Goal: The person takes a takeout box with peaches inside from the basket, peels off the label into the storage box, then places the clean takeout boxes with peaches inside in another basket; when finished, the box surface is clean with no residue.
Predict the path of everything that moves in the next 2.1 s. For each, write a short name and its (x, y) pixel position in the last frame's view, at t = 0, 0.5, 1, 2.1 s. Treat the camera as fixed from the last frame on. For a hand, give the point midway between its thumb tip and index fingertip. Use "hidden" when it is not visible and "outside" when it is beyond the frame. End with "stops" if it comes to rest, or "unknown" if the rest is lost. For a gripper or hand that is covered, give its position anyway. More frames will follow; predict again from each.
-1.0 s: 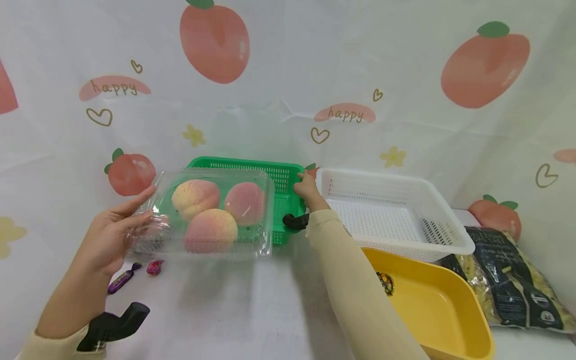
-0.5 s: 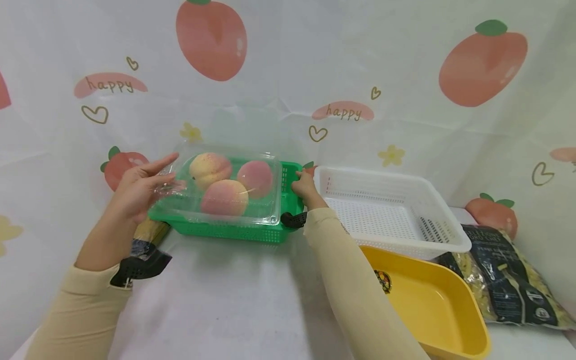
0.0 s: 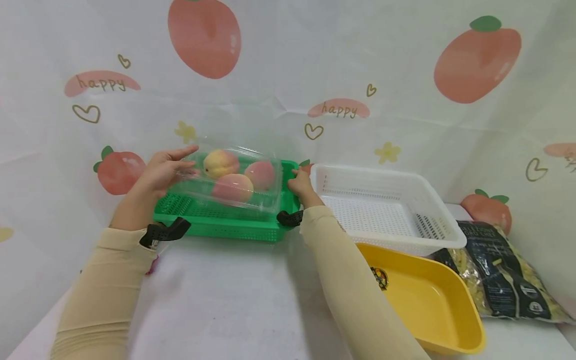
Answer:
clear plastic box of peaches: (232, 177) (241, 180) (248, 184) hidden
left hand: (191, 153) (203, 156) (213, 163) unknown

